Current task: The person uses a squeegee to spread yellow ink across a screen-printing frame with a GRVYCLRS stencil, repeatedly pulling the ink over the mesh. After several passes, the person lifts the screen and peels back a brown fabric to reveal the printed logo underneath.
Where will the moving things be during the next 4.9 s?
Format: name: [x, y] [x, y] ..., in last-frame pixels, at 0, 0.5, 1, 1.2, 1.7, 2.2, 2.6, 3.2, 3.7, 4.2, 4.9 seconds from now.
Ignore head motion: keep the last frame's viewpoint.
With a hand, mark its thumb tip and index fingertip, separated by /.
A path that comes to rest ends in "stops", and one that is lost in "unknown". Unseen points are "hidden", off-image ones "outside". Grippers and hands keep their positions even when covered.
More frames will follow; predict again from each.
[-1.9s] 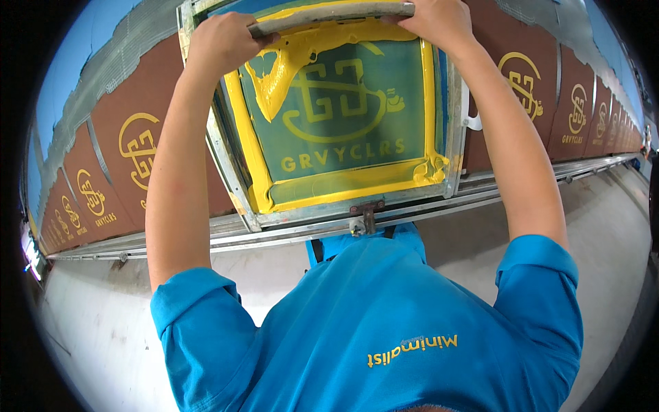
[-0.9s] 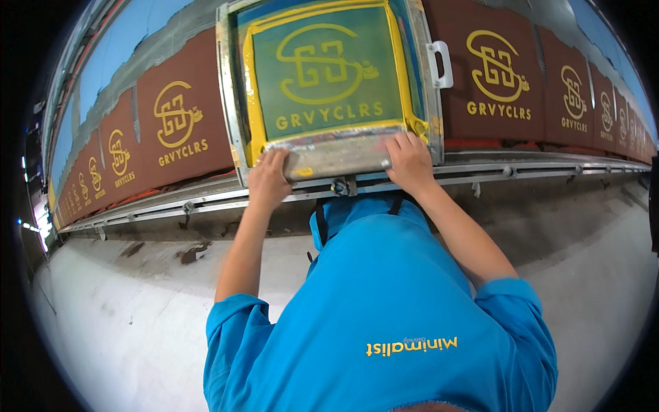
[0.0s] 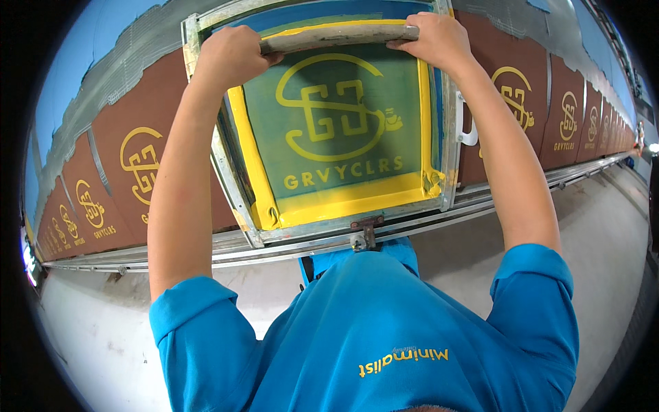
gray ink-stained squeegee: [338, 36] [363, 126] [390, 265] [391, 275] [297, 301] [362, 236] [373, 205] [352, 49] [334, 34] [328, 74] [382, 273]
metal screen-printing frame with green stencil mesh: [333, 115] [333, 115] [333, 115] [350, 110] [300, 129] [328, 119] [339, 117] [337, 123] stops
left hand: [280, 56]/[250, 55] [307, 146]/[290, 135] [334, 282]/[331, 272] [374, 285]/[374, 276] [293, 305]/[282, 301] [362, 245]/[341, 230] [377, 222]/[353, 194] [296, 65]/[278, 53] [273, 56]/[248, 55] [288, 88]/[267, 79] [332, 294]/[330, 280]
right hand: [395, 45]/[414, 33] [418, 130]/[426, 117] [455, 239]/[464, 217] [504, 161]/[505, 148] [431, 189]/[441, 167] [464, 136]/[469, 124] [475, 129]/[482, 115] [466, 104]/[484, 92] [407, 36]/[417, 31] [401, 71]/[420, 61] [430, 266]/[432, 261]

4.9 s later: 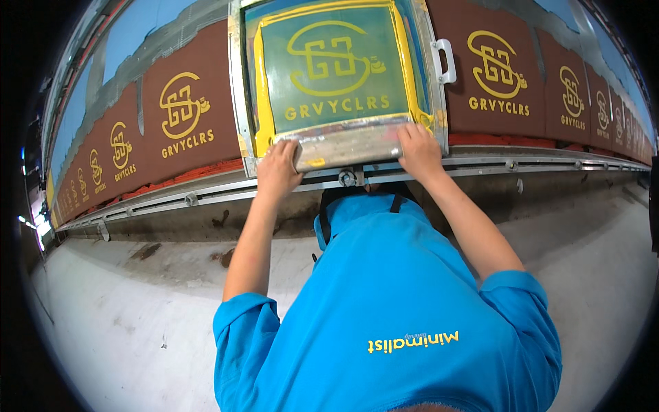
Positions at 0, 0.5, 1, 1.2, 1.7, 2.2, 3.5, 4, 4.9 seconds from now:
gray ink-stained squeegee: [347, 145] [321, 45] outside outside [351, 113] [343, 143] [378, 92] outside [378, 1]
metal screen-printing frame with green stencil mesh: [333, 70] [333, 70] [333, 70] [333, 70] [333, 70] [340, 74] [382, 41] [383, 13] [383, 13]
left hand: [298, 172]/[295, 144] [279, 65]/[262, 65] outside/[272, 1] [290, 8]/[278, 9] [295, 125]/[298, 108] [326, 155]/[327, 144] [387, 97]/[361, 85] [365, 2]/outside [330, 8]/[310, 5]
right hand: [403, 156]/[400, 136] [381, 44]/[380, 36] outside outside [402, 112]/[398, 100] [452, 49]/[460, 42] [481, 36]/[487, 34] [475, 54]/[484, 52] [431, 3]/outside

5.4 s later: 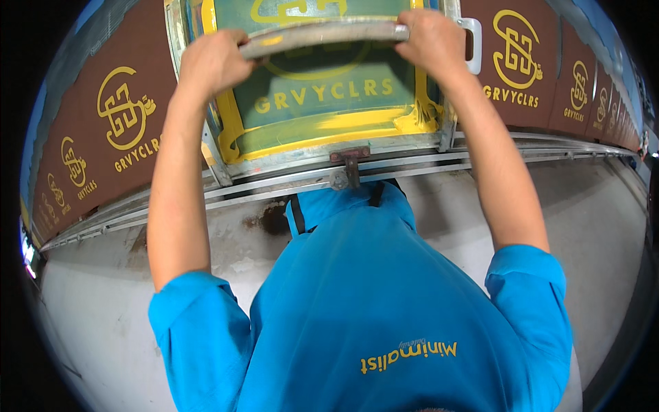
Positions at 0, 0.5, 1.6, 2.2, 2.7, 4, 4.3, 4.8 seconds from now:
gray ink-stained squeegee: [323, 33] [315, 89] outside [323, 97] [344, 76] [270, 57] outside outside
metal screen-printing frame with green stencil mesh: [314, 46] [314, 46] [314, 46] [314, 46] [325, 16] [279, 35] stops
left hand: [260, 57]/[243, 46] [264, 118]/[263, 96] [250, 0]/outside [254, 117]/[251, 105] [324, 89]/[327, 75] [264, 71]/[245, 56] outside outside
right hand: [397, 37]/[404, 25] [373, 97]/[370, 82] outside [391, 93]/[390, 86] outside [381, 4]/outside outside outside

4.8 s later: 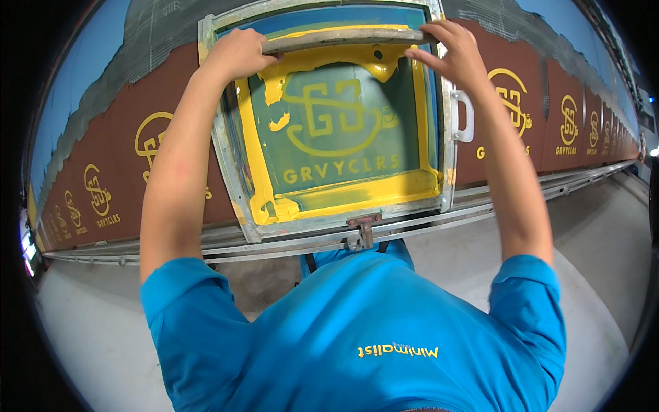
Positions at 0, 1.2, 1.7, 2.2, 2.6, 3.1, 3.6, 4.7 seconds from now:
gray ink-stained squeegee: [343, 39] [381, 249] [366, 194] [339, 23] [349, 80] [382, 244] [366, 281] [424, 182]
metal screen-printing frame with green stencil mesh: [334, 119] [334, 119] [334, 119] [334, 119] [334, 119] [334, 119] [338, 134] [344, 94]
left hand: [276, 60]/[261, 53] [324, 271]/[321, 250] [297, 218]/[289, 197] [285, 39]/[267, 36] [296, 100]/[284, 94] [323, 261]/[321, 238] [348, 296]/[353, 278] [417, 197]/[393, 172]
right hand: [409, 54]/[425, 26] [439, 239]/[435, 234] [439, 192]/[438, 183] [390, 28]/[402, 18] [401, 87]/[418, 79] [433, 239]/[437, 231] [470, 145]/[474, 132] [495, 109]/[503, 101]

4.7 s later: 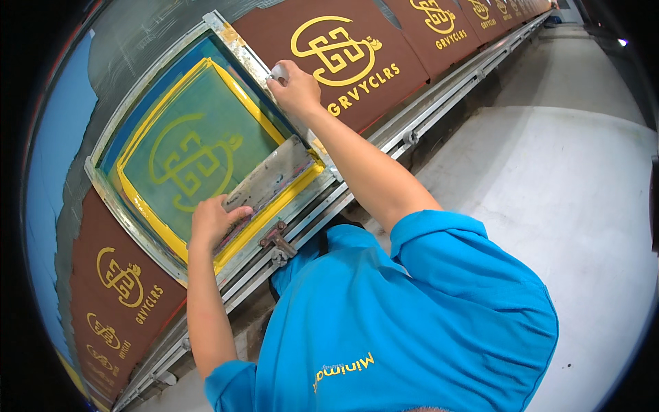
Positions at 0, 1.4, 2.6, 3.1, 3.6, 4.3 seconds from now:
gray ink-stained squeegee: [257, 192] [150, 113] [226, 254] [139, 137] [183, 178] [259, 281]
metal screen-printing frame with green stencil mesh: [200, 161] [209, 177] [209, 177] [209, 177] [209, 177] [231, 175]
left hand: [251, 211]/[229, 202] [133, 148]/[125, 152] [210, 294]/[193, 285] [127, 169]/[118, 178] [169, 211]/[158, 212] [265, 294]/[253, 279]
right hand: [269, 82]/[278, 66] [183, 92]/[190, 80] [271, 219]/[260, 211] [165, 114]/[170, 95] [214, 153]/[212, 138] [288, 104]/[290, 99]

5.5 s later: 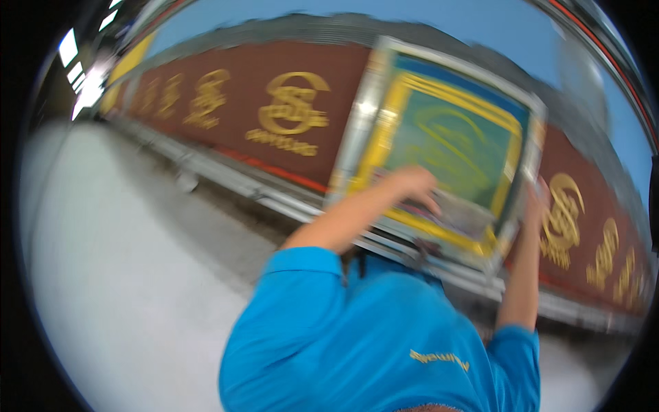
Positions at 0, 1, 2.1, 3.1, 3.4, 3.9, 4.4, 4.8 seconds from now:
gray ink-stained squeegee: [432, 202] [497, 90] [451, 220] [480, 84] [484, 85] [459, 193] [440, 245] [388, 233]
metal screen-printing frame with green stencil mesh: [443, 152] [445, 147] [445, 147] [445, 147] [445, 147] [445, 147] [449, 161] [426, 151]
left hand: [436, 218]/[419, 201] [463, 76]/[465, 67] [409, 209]/[417, 193] [446, 78]/[430, 68] [454, 78]/[440, 69] [419, 185]/[420, 171] [418, 247]/[426, 236] [376, 238]/[377, 226]
right hand: [530, 181]/[537, 177] [521, 116]/[528, 110] [484, 239]/[488, 231] [506, 104]/[515, 102] [511, 106]/[522, 106] [490, 213]/[494, 205] [547, 207]/[553, 204] [521, 182]/[529, 181]

